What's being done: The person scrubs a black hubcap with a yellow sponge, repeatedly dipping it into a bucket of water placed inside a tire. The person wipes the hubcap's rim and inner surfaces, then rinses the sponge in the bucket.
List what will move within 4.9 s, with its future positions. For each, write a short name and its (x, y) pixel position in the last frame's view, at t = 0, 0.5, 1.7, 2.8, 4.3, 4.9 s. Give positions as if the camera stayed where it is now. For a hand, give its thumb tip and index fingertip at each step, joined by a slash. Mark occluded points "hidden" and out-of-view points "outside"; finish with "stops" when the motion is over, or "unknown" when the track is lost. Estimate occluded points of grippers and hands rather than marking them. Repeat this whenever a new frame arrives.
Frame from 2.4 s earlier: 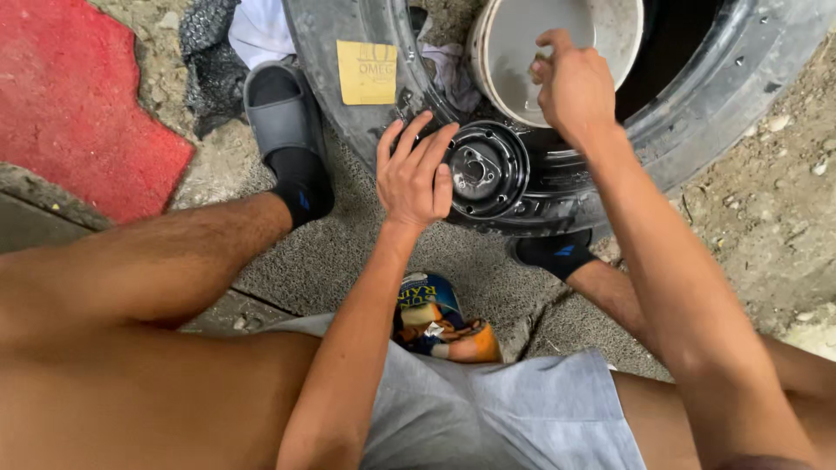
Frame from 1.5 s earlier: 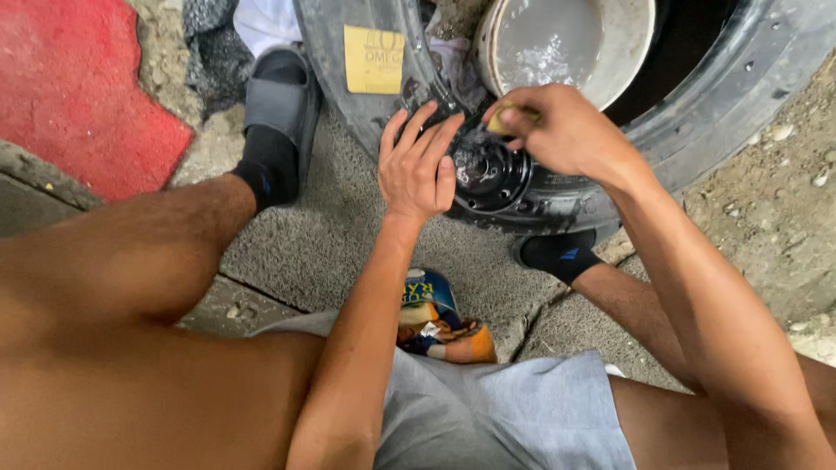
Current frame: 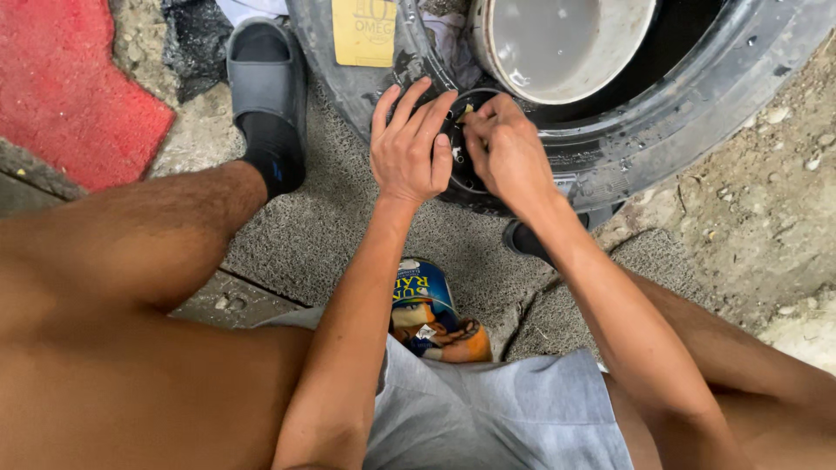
small yellow sponge: (466, 115) (464, 124) (488, 121) (471, 136) stops
right hand: (468, 142)/(464, 129) (469, 145)/(466, 132) (482, 135)/(480, 125) (468, 147)/(464, 136) (468, 154)/(461, 141) (471, 158)/(464, 147)

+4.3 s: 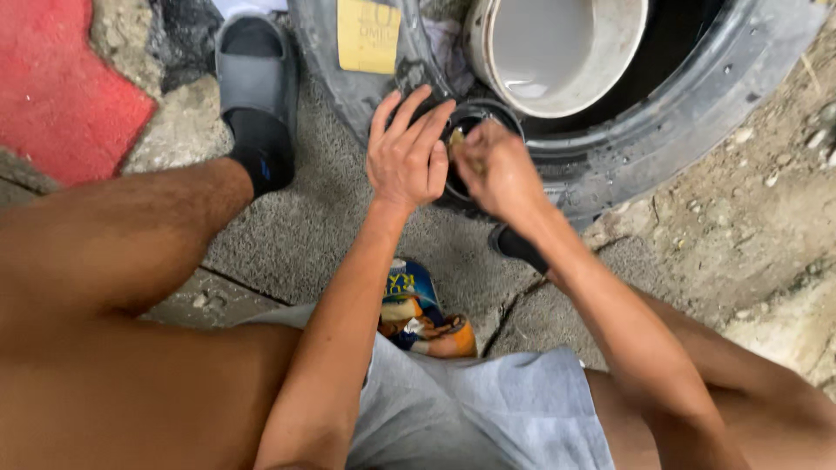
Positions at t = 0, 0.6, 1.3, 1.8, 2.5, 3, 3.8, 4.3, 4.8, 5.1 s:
small yellow sponge: (457, 141) (460, 138) (460, 149) (454, 134) (465, 158) (493, 115) (472, 151) (476, 150) (506, 125) (520, 112)
right hand: (459, 160)/(453, 146) (463, 163)/(456, 152) (465, 172)/(458, 159) (461, 164)/(453, 154) (469, 182)/(460, 171) (487, 130)/(487, 119) (467, 141)/(465, 129) (470, 143)/(466, 130) (487, 120)/(485, 114) (549, 19)/(540, 7)

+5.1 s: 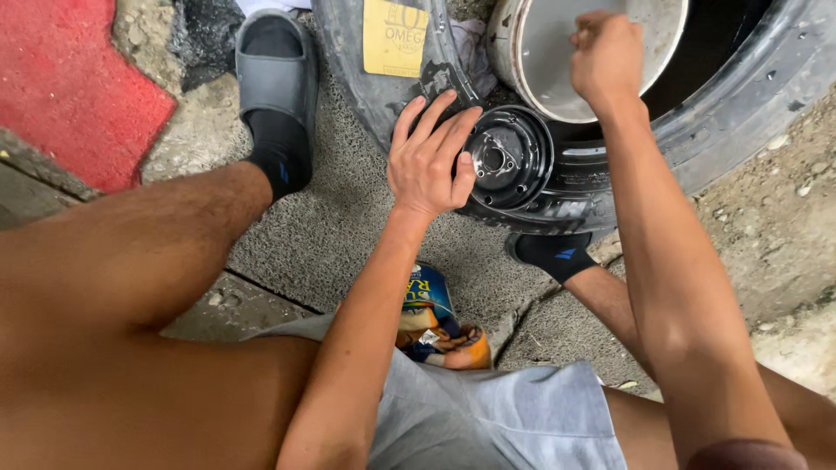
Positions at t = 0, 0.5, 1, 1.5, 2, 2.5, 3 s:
small yellow sponge: (545, 117) (571, 95) (597, 101) (566, 136) (548, 149) hidden hidden
left hand: (466, 155)/(474, 108) (465, 160)/(474, 109) (467, 172)/(472, 116) (473, 171)/(476, 112) (478, 149)/(473, 96) (473, 152)/(466, 98) (468, 158)/(466, 104)
right hand: (577, 20)/(569, 8) (558, 62)/(541, 75) (573, 98)/(572, 86) (531, 131)/(543, 121) (512, 153)/(518, 140) (495, 168)/(503, 157) (497, 169)/(499, 161)

